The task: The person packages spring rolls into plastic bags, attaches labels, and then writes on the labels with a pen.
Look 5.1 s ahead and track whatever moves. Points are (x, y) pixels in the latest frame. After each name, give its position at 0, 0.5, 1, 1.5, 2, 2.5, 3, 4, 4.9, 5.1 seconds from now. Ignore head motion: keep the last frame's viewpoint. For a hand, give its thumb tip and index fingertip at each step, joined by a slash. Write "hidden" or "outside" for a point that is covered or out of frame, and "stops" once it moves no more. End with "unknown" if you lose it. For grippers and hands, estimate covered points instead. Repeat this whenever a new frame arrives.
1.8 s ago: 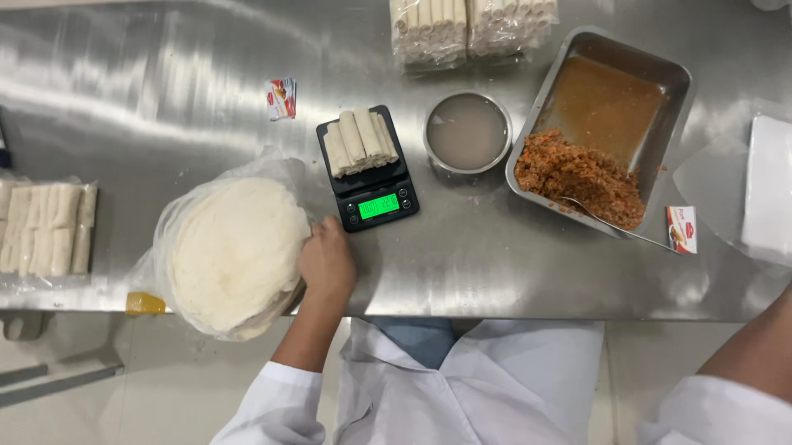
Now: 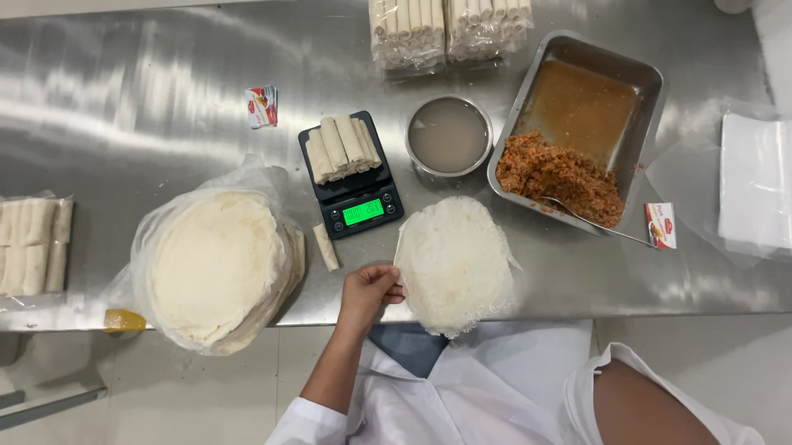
thin white wrapper, made into a spring roll: (454, 263) (457, 263) (463, 248) (465, 248) (468, 249) (460, 251) (460, 293) (521, 271) (458, 266) (452, 262)
thin white round wrapper: hidden hidden hidden hidden hidden hidden hidden (244, 260) (221, 264) (221, 264)
metal spoon: (596, 225) (596, 225) (596, 225) (596, 225) (596, 225) (596, 225) (596, 225) (596, 225) (595, 218) (606, 189)
left hand: (399, 280)/(401, 278) (399, 271)/(400, 271) (422, 279)/(421, 266) (437, 288)/(424, 252) (421, 288)/(417, 269) (412, 290)/(416, 272) (423, 287)/(431, 278) (186, 266)/(167, 279) (441, 272)/(455, 240) (486, 283)/(490, 250)

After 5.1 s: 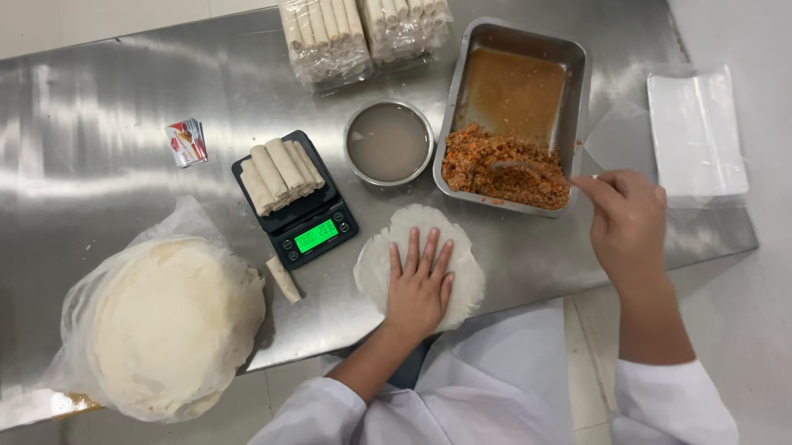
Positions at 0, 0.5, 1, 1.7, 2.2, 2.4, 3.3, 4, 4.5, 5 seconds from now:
metal spoon: (548, 174) (532, 188) (489, 270) (536, 199) (551, 212) stops
left hand: (454, 281)/(452, 248) (447, 350)/(452, 350) (430, 330)/(436, 333) (426, 302)/(435, 307) (421, 302)/(416, 296) (406, 295)/(405, 279) (409, 293)/(426, 283) (413, 303)/(442, 296) (409, 311)/(416, 287) (411, 289)/(414, 280)
right hand: (600, 197)/(577, 189) (580, 211)/(550, 200) (516, 280)/(514, 272) (580, 233)/(556, 216) (442, 300)/(430, 289) (450, 281)/(442, 277) (494, 265)/(496, 259) (466, 297)/(463, 290) (432, 306)/(421, 293) (428, 285)/(419, 274)

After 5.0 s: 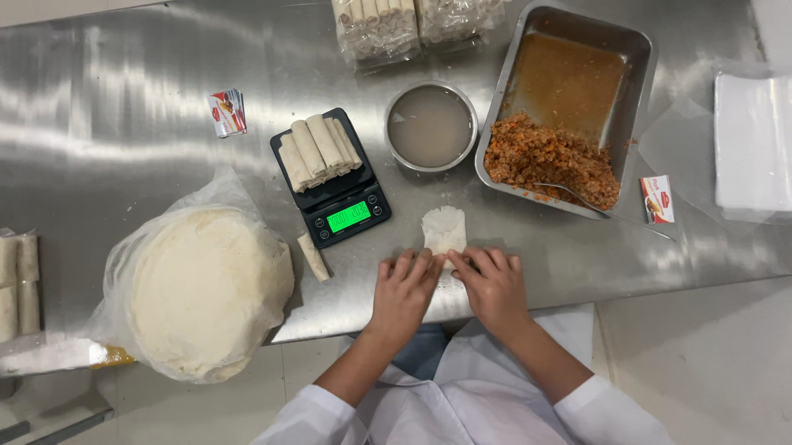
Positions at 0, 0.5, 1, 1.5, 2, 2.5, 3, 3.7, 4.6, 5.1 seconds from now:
thin white wrapper, made into a spring roll: (444, 240) (444, 263) (448, 259) (448, 276) (446, 265) (439, 269) (440, 253) (280, 145) hidden hidden
clear plastic bag: (679, 151) (679, 151) (679, 151) (679, 151) (679, 151) (679, 151) (679, 151) (694, 204) (654, 203) (459, 251)
left hand: (439, 277)/(443, 268) (437, 275)/(435, 273) (443, 285)/(454, 273) (440, 292)/(451, 281) (440, 293)/(450, 278) (430, 277)/(430, 271) (425, 263)/(433, 256) (300, 169)/(286, 167) (466, 286)/(448, 223) (390, 256)/(404, 234)
right hand: (456, 275)/(448, 263) (457, 269)/(458, 274) (455, 194)/(438, 175) (457, 269)/(427, 265) (506, 282)/(461, 267) (456, 278)/(448, 274) (458, 258)/(451, 253) (717, 200)/(739, 184) (682, 228)/(677, 237) (494, 275)/(534, 218)

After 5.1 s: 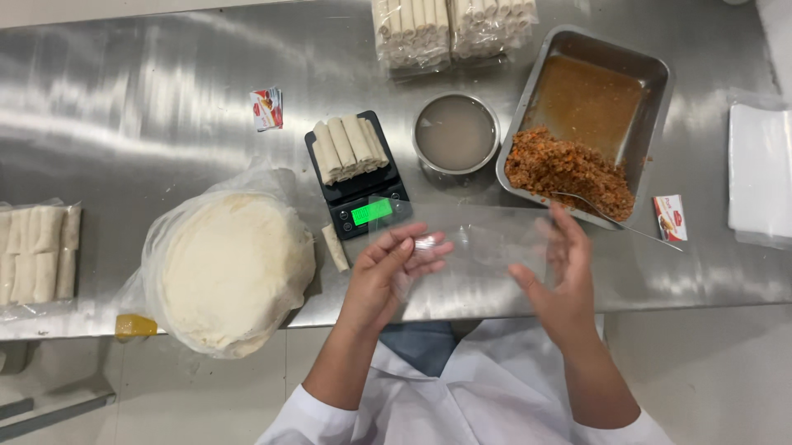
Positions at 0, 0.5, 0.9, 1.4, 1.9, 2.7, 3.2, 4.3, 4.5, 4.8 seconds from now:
clear plastic bag: (476, 251) (452, 285) (442, 312) (456, 273) (457, 301) (474, 314) (441, 281) (409, 274) stops
bunch of spring rolls: (349, 147) (349, 147) (349, 147) (349, 147) (349, 147) (349, 147) (349, 147) (357, 152) (451, 208) (544, 263)
left hand: (411, 249)/(426, 231) (436, 278)/(443, 274) (419, 258)/(436, 301) (441, 283)/(440, 278) (463, 304)/(441, 310) (511, 377)/(521, 332) (510, 411)/(560, 345) (359, 196)/(331, 114) (440, 253)/(431, 166) (528, 301)/(529, 223)
right hand: (509, 275)/(551, 223) (474, 282)/(474, 259) (398, 325)/(435, 334) (497, 244)/(497, 286) (479, 289)/(478, 291) (476, 361)/(470, 345) (499, 290)/(445, 261) (372, 191)/(351, 122) (455, 256)/(446, 177) (538, 306)/(560, 243)

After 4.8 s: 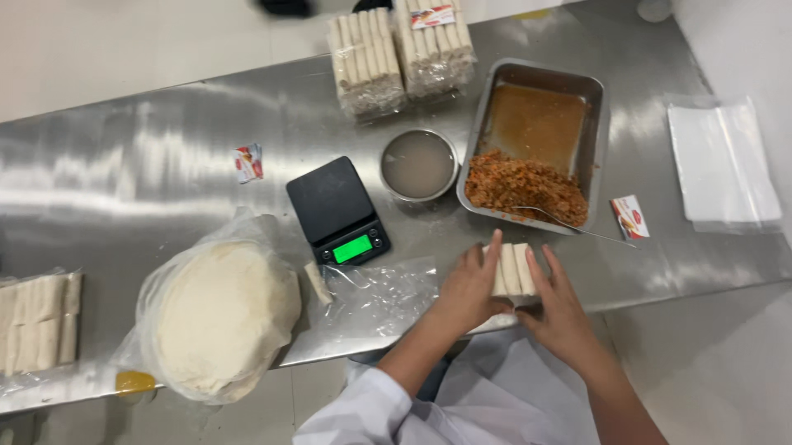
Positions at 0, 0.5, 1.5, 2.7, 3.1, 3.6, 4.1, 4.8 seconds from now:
clear plastic bag: (377, 298) (377, 298) (377, 298) (377, 298) (377, 298) (377, 298) (377, 298) (383, 274)
bunch of spring rolls: (515, 271) (509, 270) (445, 293) (487, 300) (458, 292) (481, 304) (485, 309) (452, 333)
left hand: (507, 310)/(496, 235) (492, 282)/(473, 256) (465, 285)/(466, 278) (510, 308)/(501, 294) (484, 300)/(474, 299) (498, 319)/(488, 311) (490, 305)/(494, 294) (431, 312)/(433, 309)
right hand: (519, 314)/(528, 250) (536, 289)/(544, 269) (500, 294)/(517, 269) (521, 317)/(528, 293) (516, 307)/(524, 287) (514, 320)/(519, 294) (496, 361)/(509, 300) (454, 372)/(462, 321)

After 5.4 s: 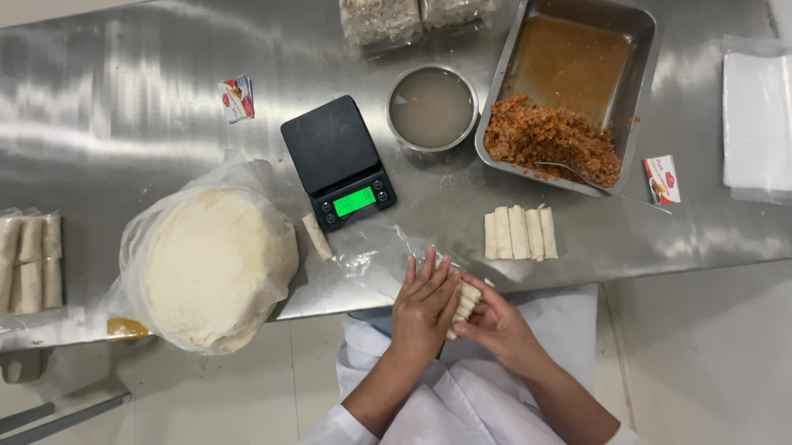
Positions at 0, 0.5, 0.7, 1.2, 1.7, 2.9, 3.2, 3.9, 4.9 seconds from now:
clear plastic bag: (384, 260) (451, 219) (425, 258) (441, 267) (459, 288) (436, 255) (429, 256) (429, 256) (421, 257)
bunch of spring rolls: (465, 303) (466, 243) (429, 257) (431, 258) (443, 271) (415, 232) (413, 235) (413, 235) (404, 238)
single spring roll: hidden hidden hidden hidden hidden hidden (499, 230) (521, 331) hidden
left hand: (465, 298)/(466, 283) (483, 300)/(487, 287) (494, 309)/(496, 298) (395, 290)/(400, 296) (414, 309)/(426, 326) (405, 257)/(383, 273) (514, 241)/(495, 220) (449, 321)/(432, 348) (429, 297)/(412, 312)
right hand: (459, 334)/(465, 279) (470, 293)/(492, 253) (454, 290)/(468, 253) (442, 293)/(458, 242) (481, 322)/(487, 292) (444, 298)/(432, 282) (499, 324)/(494, 312) (530, 339)/(524, 329) (441, 297)/(424, 284)

